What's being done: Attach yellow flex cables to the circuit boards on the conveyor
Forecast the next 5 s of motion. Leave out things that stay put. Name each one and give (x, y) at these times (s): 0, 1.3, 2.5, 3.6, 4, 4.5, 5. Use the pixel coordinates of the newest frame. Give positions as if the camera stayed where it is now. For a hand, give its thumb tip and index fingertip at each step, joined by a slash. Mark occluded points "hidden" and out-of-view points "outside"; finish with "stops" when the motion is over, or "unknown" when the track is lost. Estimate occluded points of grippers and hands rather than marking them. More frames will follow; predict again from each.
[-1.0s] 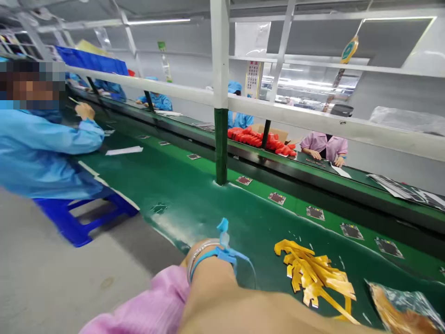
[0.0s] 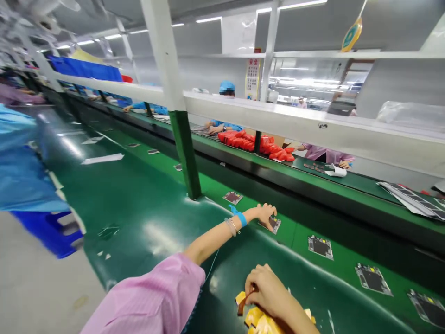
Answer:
circuit board: (274, 225) (239, 269) (228, 273) (278, 221) stops
circuit board: (233, 198) (233, 198) (233, 198) (272, 221) (267, 227) (246, 250) (248, 281)
yellow flex cable: (243, 302) (261, 274) (241, 280) (288, 238) stops
yellow flex cable: hidden hidden hidden hidden hidden (274, 265) (279, 305)
left hand: (277, 234)/(276, 218) (254, 295)/(254, 280) (248, 316)/(240, 302) (272, 227)/(275, 213) (273, 231)/(266, 226) (255, 253)/(254, 251) (253, 292)/(250, 292)
right hand: (245, 299)/(246, 302) (267, 300)/(272, 302) (253, 312)/(253, 333) (316, 236)/(321, 240) (243, 302)/(237, 293) (266, 272)/(265, 274) (265, 297)/(268, 302)

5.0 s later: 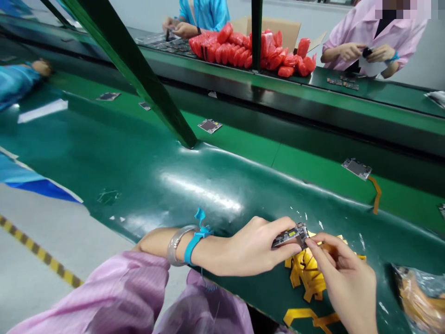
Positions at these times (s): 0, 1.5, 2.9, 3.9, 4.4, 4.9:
circuit board: (291, 237) (275, 251) (341, 162) stops
circuit board: (209, 125) (209, 125) (257, 132) (278, 243) (271, 257) (268, 255)
yellow flex cable: (323, 246) (300, 262) (358, 186) stops
yellow flex cable: hidden hidden (273, 241) (308, 246) (300, 261) (295, 262)
left hand: (298, 246)/(293, 244) (299, 262)/(278, 248) (255, 139)/(254, 133) (282, 263)/(275, 249) (294, 267)/(280, 254) (289, 272)/(277, 259)
right hand: (309, 243)/(310, 243) (298, 260)/(296, 270) (277, 238)/(278, 240) (296, 245)/(297, 246) (300, 254)/(298, 268) (293, 258)/(295, 275)

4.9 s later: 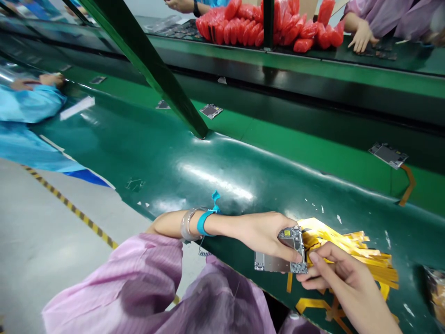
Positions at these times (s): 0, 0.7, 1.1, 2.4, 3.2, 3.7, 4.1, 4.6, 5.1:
circuit board: (284, 254) (285, 255) (282, 251) outside stops
circuit board: (211, 110) (211, 110) (211, 110) (264, 106) (302, 244) (311, 245) (302, 238) (290, 246) (286, 248)
yellow flex cable: (313, 261) (312, 263) (309, 258) (424, 183) stops
yellow flex cable: hidden hidden hidden (284, 226) (330, 237) (339, 242) (339, 242) (340, 246) (330, 294)
left hand: (304, 267)/(291, 252) (305, 265)/(301, 255) (304, 256)/(290, 246) (263, 115)/(261, 111) (301, 238)/(295, 231) (308, 239)/(302, 235) (310, 234)/(305, 225) (313, 255)/(301, 242) (308, 260)/(294, 246)
right hand: (309, 253)/(310, 269) (307, 255)/(306, 270) (310, 246)/(304, 261) (283, 228)/(282, 226) (313, 224)/(314, 229) (318, 228)/(318, 230) (325, 243)/(322, 226) (328, 238)/(326, 243) (312, 246)/(318, 262)

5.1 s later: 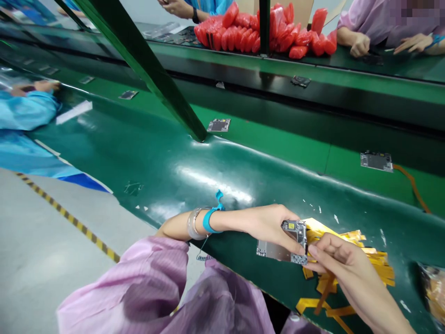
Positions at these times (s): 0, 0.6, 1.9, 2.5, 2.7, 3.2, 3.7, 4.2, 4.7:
circuit board: (284, 245) (279, 249) (325, 148) (345, 149) stops
circuit board: (218, 125) (218, 125) (251, 129) (273, 128) (294, 186) (291, 233) (289, 232) (288, 225) (283, 205)
yellow flex cable: (327, 288) (324, 289) (369, 186) (372, 176) stops
yellow flex cable: hidden hidden hidden hidden (295, 224) (319, 225) (321, 233) (327, 236) (332, 238)
left hand: (306, 258)/(292, 245) (307, 262)/(288, 245) (264, 142)/(262, 124) (275, 139)/(270, 132) (300, 189)/(295, 180) (303, 240)/(298, 232) (300, 239)/(296, 232) (299, 238)/(293, 232) (296, 211)/(292, 204)
right hand: (310, 244)/(316, 260) (305, 253)/(315, 264) (338, 155)/(338, 154) (297, 227)/(297, 229) (297, 221)/(294, 228) (306, 226)/(308, 228) (306, 228)/(307, 230) (307, 225)/(308, 229) (319, 244)/(329, 234)

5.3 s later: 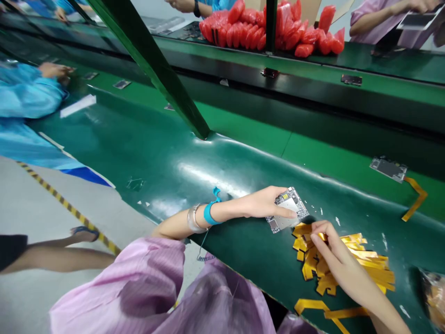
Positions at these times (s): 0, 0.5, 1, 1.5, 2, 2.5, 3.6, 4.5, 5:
circuit board: (287, 210) (283, 220) (283, 209) (279, 205) (267, 230) (265, 233) (265, 232) (406, 154) (406, 154)
circuit board: (170, 107) (170, 107) (170, 107) (170, 107) (170, 107) (170, 107) (170, 107) (170, 107) (228, 122)
yellow flex cable: (320, 237) (323, 239) (303, 227) (299, 223) (301, 231) (296, 244) (300, 286) outside outside
left hand: (300, 218)/(294, 211) (296, 233)/(292, 223) (296, 218)/(287, 211) (295, 214)/(289, 207) (299, 235)/(284, 227) (295, 243)/(280, 231) (302, 232)/(278, 229) (272, 162)/(274, 158) (243, 122)/(241, 115)
right hand: (315, 235)/(315, 244) (309, 236)/(317, 243) (301, 226)/(305, 226) (296, 218)/(299, 220) (307, 227)/(314, 242) (298, 235)/(301, 247) (301, 231)/(292, 239) (371, 163)/(369, 167) (342, 225)/(336, 221)

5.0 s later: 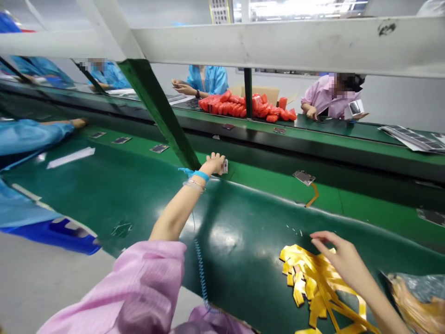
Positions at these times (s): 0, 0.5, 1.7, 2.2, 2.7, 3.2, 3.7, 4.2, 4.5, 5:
circuit board: (222, 167) (273, 206) (271, 229) (266, 232) (271, 243) stops
yellow flex cable: hidden (291, 245) (301, 244) (301, 251) (301, 258) (299, 261) (295, 260) stops
left hand: (232, 165)/(230, 160) (277, 208)/(271, 204) (284, 246)/(276, 244) (290, 237)/(281, 240) (291, 252)/(279, 250) (290, 256)/(279, 254) (287, 254)/(278, 252) (283, 250)/(278, 253) (287, 253)/(278, 253) (287, 253)/(277, 252)
right hand: (314, 239)/(311, 238) (290, 245)/(287, 244) (291, 241)/(294, 246) unknown

